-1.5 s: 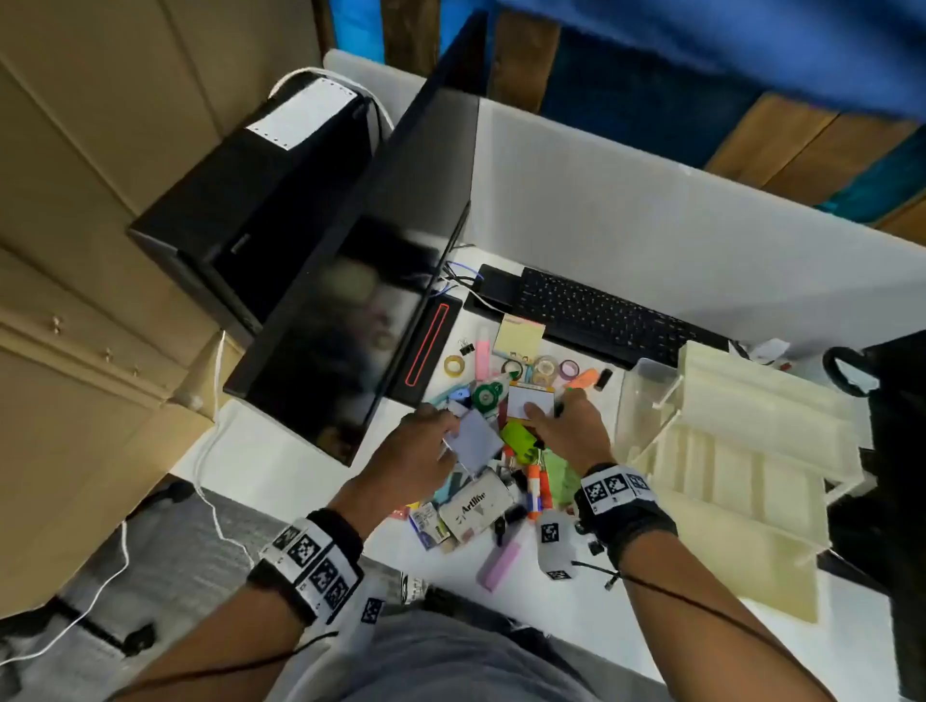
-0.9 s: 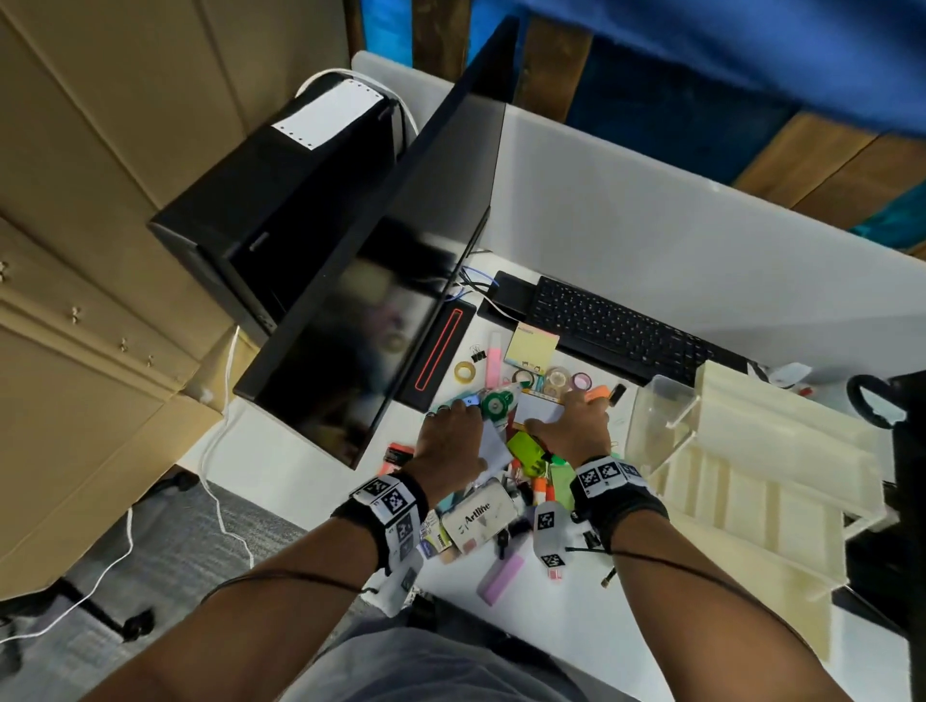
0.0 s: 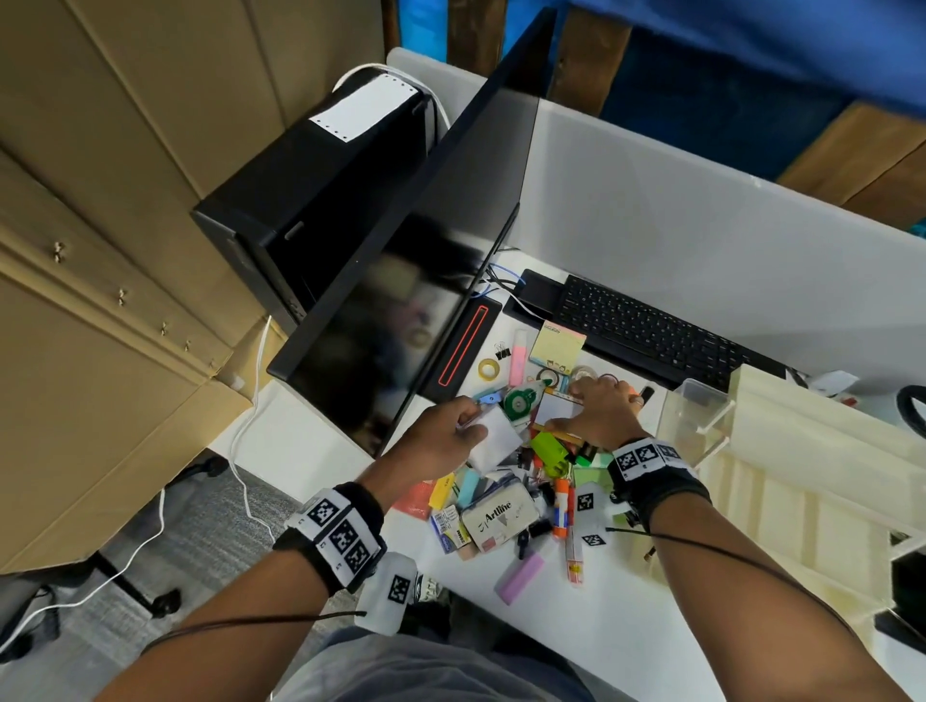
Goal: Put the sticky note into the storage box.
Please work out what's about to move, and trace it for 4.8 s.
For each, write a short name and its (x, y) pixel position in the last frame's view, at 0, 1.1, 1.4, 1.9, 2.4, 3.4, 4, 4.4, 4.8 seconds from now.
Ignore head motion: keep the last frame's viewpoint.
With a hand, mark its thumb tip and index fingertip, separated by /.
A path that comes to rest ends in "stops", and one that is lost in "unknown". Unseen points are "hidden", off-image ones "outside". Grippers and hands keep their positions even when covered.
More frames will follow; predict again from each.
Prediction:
lavender sticky note pad: (493, 439) (623, 429) (693, 476) (701, 558) (694, 548) (680, 530) stops
white sticky note pad with orange edge: (557, 411) (653, 452) (686, 510) (701, 583) (694, 570) (679, 546) stops
left hand: (485, 425)/(478, 425) (604, 414)/(598, 418) (674, 454)/(659, 453) (677, 553)/(662, 530) (651, 544)/(641, 520) (552, 363)/(561, 319) (537, 360)/(552, 332) (542, 361)/(552, 339) (541, 358)/(544, 333)
right hand: (547, 425)/(573, 391) (664, 438)/(643, 433) (732, 485)/(704, 485) (716, 558)/(721, 574) (690, 525)/(698, 538) (597, 499)/(610, 489) (595, 490)/(611, 484) (596, 514)/(618, 479) (615, 495)/(620, 476)

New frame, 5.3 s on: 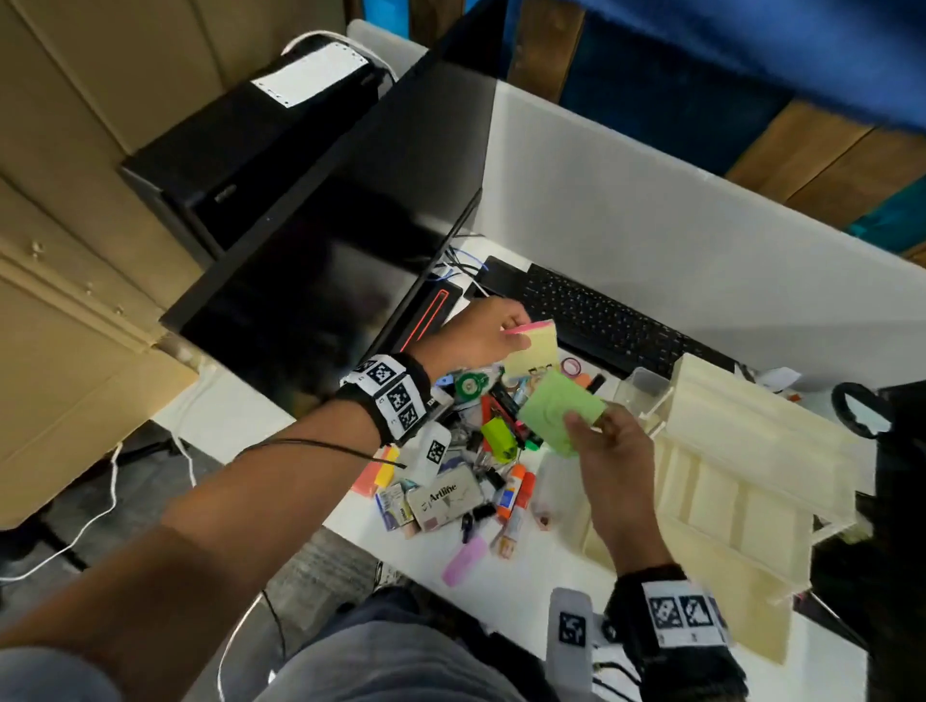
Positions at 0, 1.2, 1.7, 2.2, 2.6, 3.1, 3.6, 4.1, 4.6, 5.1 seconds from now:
yellow sticky note pad: (532, 349) (549, 463) (552, 460) (555, 450) (602, 459) hidden hidden hidden hidden hidden
green sticky note pad: (560, 411) (555, 501) (558, 499) (552, 489) (588, 498) (672, 574) (620, 522) stops
coral pink sticky note pack: (368, 476) (369, 446) (370, 445) (392, 413) (573, 446) (658, 604) (618, 552) (609, 548) stops
left hand: (524, 342)/(526, 336) (396, 453)/(339, 452) (385, 469)/(343, 447) (391, 429)/(368, 412) (562, 479)/(573, 492) (604, 539)/(580, 507) (583, 536)/(579, 520) (590, 531)/(569, 523) (437, 473)/(428, 463) (422, 442)/(409, 418)
right hand: (570, 415)/(574, 419) (566, 490)/(556, 478) (566, 489)/(561, 472) (565, 474)/(557, 459) (607, 488)/(587, 466) (677, 572)/(667, 556) (635, 515)/(648, 529) (646, 532)/(640, 541) (588, 515)/(604, 538) (454, 523)/(446, 462)

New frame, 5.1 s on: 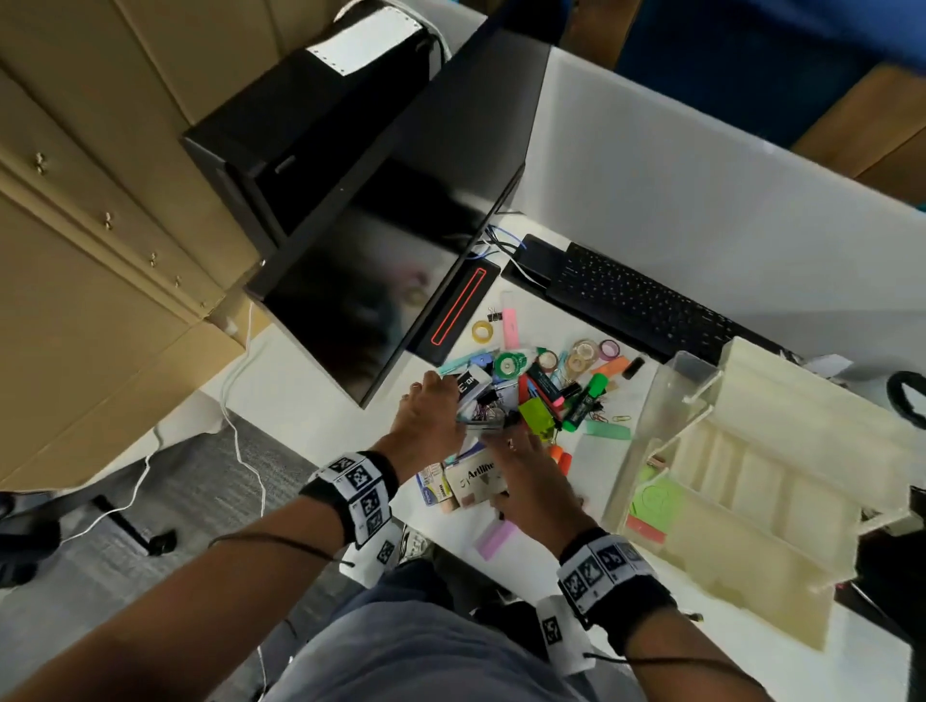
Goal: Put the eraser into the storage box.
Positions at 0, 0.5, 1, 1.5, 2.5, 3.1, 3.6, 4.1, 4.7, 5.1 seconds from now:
white Artline box: (475, 476) (476, 476) (479, 475) (512, 472) (724, 537) (698, 531) stops
black and white box marked 35: (470, 385) (469, 379) (471, 384) (498, 377) (698, 477) (754, 561) (800, 577) (785, 579) (780, 576) (777, 577)
left hand: (462, 419)/(449, 396) (445, 416)/(451, 380) (443, 418)/(453, 381) (473, 405)/(481, 379) (658, 494)/(673, 503) (740, 578)/(737, 563) (824, 589)/(769, 593) (776, 608)/(778, 597) (779, 613)/(779, 568) (696, 557)/(686, 547)
right hand: (493, 499)/(486, 440) (498, 490)/(488, 445) (507, 484)/(503, 442) (539, 469)/(534, 457) (747, 550)/(753, 552) (752, 573)/(740, 577) (827, 634)/(826, 623) (814, 635)/(814, 621) (813, 632)/(803, 618) (734, 543)/(727, 537)

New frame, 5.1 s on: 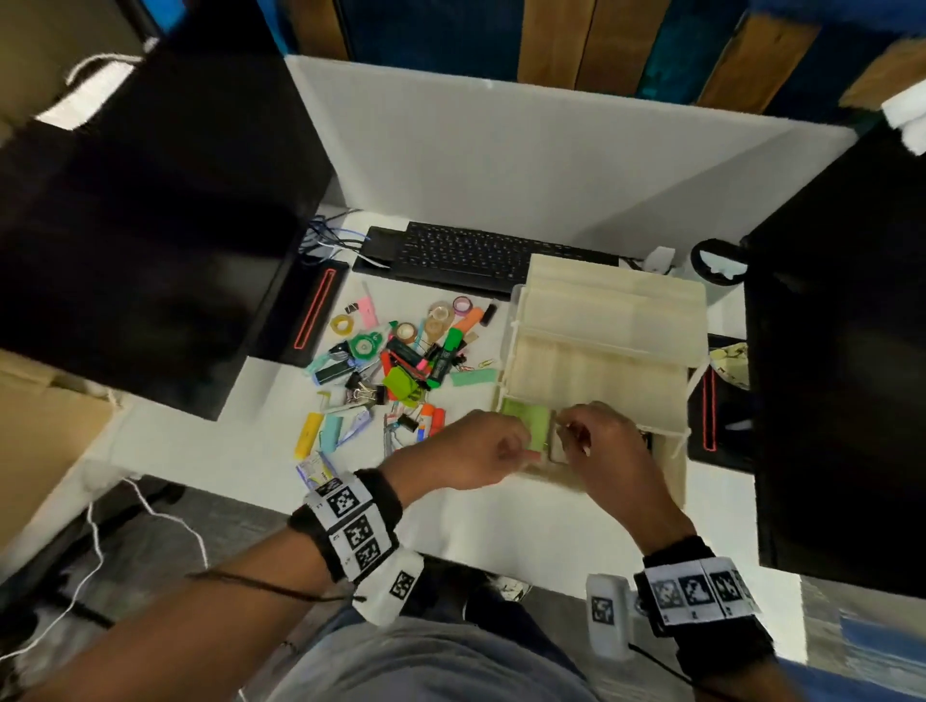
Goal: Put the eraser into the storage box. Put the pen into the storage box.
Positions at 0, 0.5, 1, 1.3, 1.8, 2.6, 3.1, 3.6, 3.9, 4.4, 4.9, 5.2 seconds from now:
red-capped marker: (437, 421) (437, 421) (425, 441) (426, 438) (446, 390) (492, 359) (655, 264) (666, 290) (655, 286) (633, 286) (633, 287) (627, 282)
slim teal pen: (326, 358) (326, 358) (326, 358) (326, 358) (328, 345) (333, 324) (509, 234) (597, 274) (590, 276) (586, 285) (579, 285) (564, 284)
left hand: (527, 456)/(526, 452) (309, 447)/(317, 442) (337, 453)/(343, 448) (338, 435)/(342, 436) (320, 374)/(323, 348) (324, 345)/(317, 337) (484, 239)/(489, 237) (567, 268)/(568, 268) (555, 268)/(559, 268) (552, 266)/(557, 272) (560, 272)/(545, 278) (538, 288)/(535, 277)
right hand: (565, 434)/(558, 430) (419, 441)/(442, 424) (416, 456)/(434, 433) (414, 444)/(432, 442) (435, 383)/(439, 404) (489, 368)/(484, 363) (667, 275)/(660, 256) (684, 298)/(675, 280) (673, 296)/(671, 273) (671, 289)/(670, 274) (660, 299)/(655, 293) (615, 294)/(610, 281)

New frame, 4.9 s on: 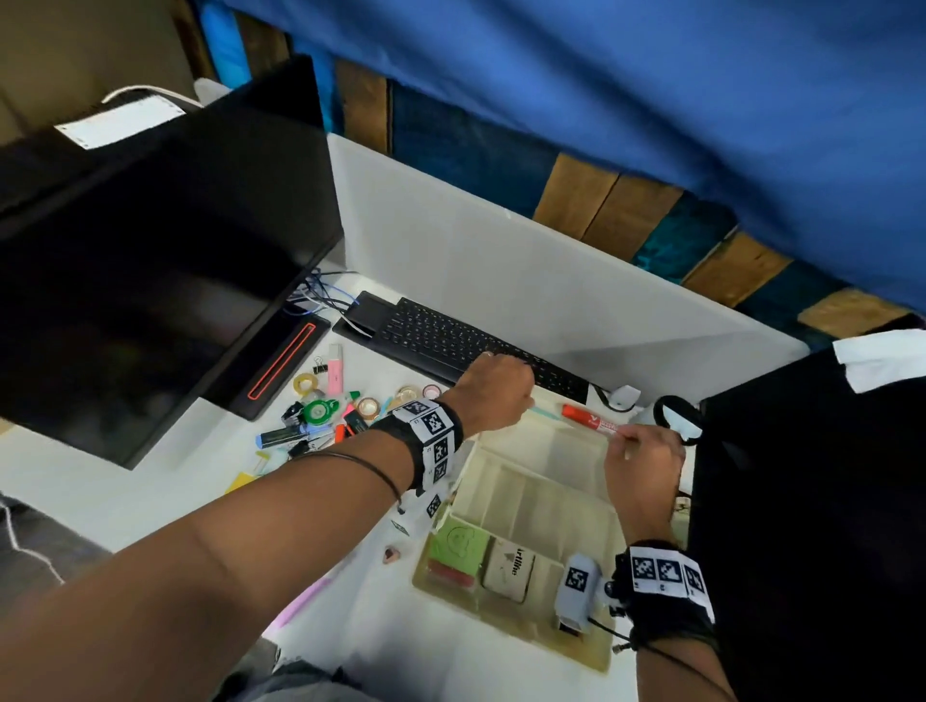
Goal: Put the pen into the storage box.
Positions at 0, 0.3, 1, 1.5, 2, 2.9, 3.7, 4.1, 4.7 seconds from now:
green correction tape dispenser: (318, 411) (318, 411) (318, 411) (314, 411) (320, 418) (400, 475) (434, 523) (504, 580) (514, 572)
left hand: (532, 398)/(516, 399) (508, 408)/(508, 394) (275, 436)/(285, 416) (246, 474)/(256, 451) (233, 478)/(245, 451) (252, 514)/(259, 484) (310, 512)/(325, 489) (352, 517)/(365, 499) (430, 548)/(422, 525)
right hand: (619, 446)/(615, 439) (578, 433)/(576, 419) (377, 407)/(374, 400) (323, 426)/(312, 393) (336, 428)/(329, 405) (380, 471)/(403, 460) (417, 523)/(437, 510) (494, 579)/(507, 563) (511, 574)/(523, 573)

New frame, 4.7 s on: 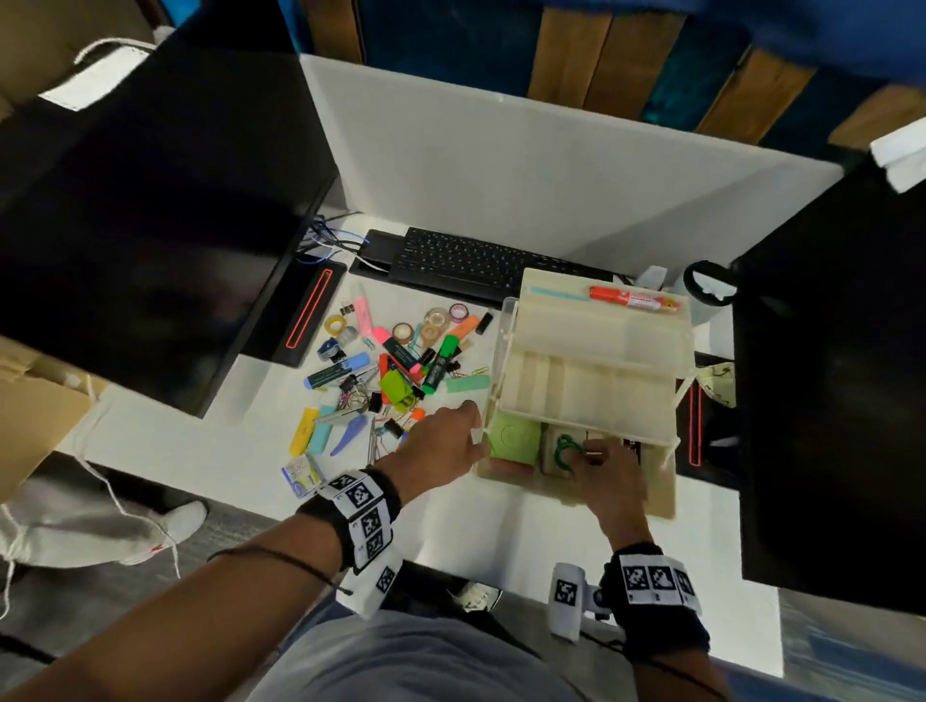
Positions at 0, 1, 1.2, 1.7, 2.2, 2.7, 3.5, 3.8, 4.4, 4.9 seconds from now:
small red stapler: (383, 365) (383, 365) (383, 365) (383, 363) (381, 365) (427, 339) (594, 468) (612, 461) (622, 452) (619, 443)
small blue stapler: (349, 433) (349, 433) (349, 433) (349, 433) (354, 436) (348, 403) (514, 448) (559, 462) (582, 459) (613, 464)
left hand: (487, 443)/(475, 425) (361, 419)/(367, 419) (325, 416)/(324, 412) (306, 425)/(308, 417) (319, 425)/(322, 421) (316, 398)/(316, 392) (496, 463)/(486, 468) (545, 472)/(540, 488) (575, 471)/(559, 486) (597, 479)/(588, 491)
right hand: (567, 454)/(579, 451) (459, 391)/(469, 403) (420, 349)/(422, 357) (370, 364)/(392, 354) (367, 365)/(381, 368) (425, 315)/(407, 319) (605, 453)/(597, 473) (619, 459)/(613, 479) (613, 448)/(629, 464) (618, 468)/(610, 461)

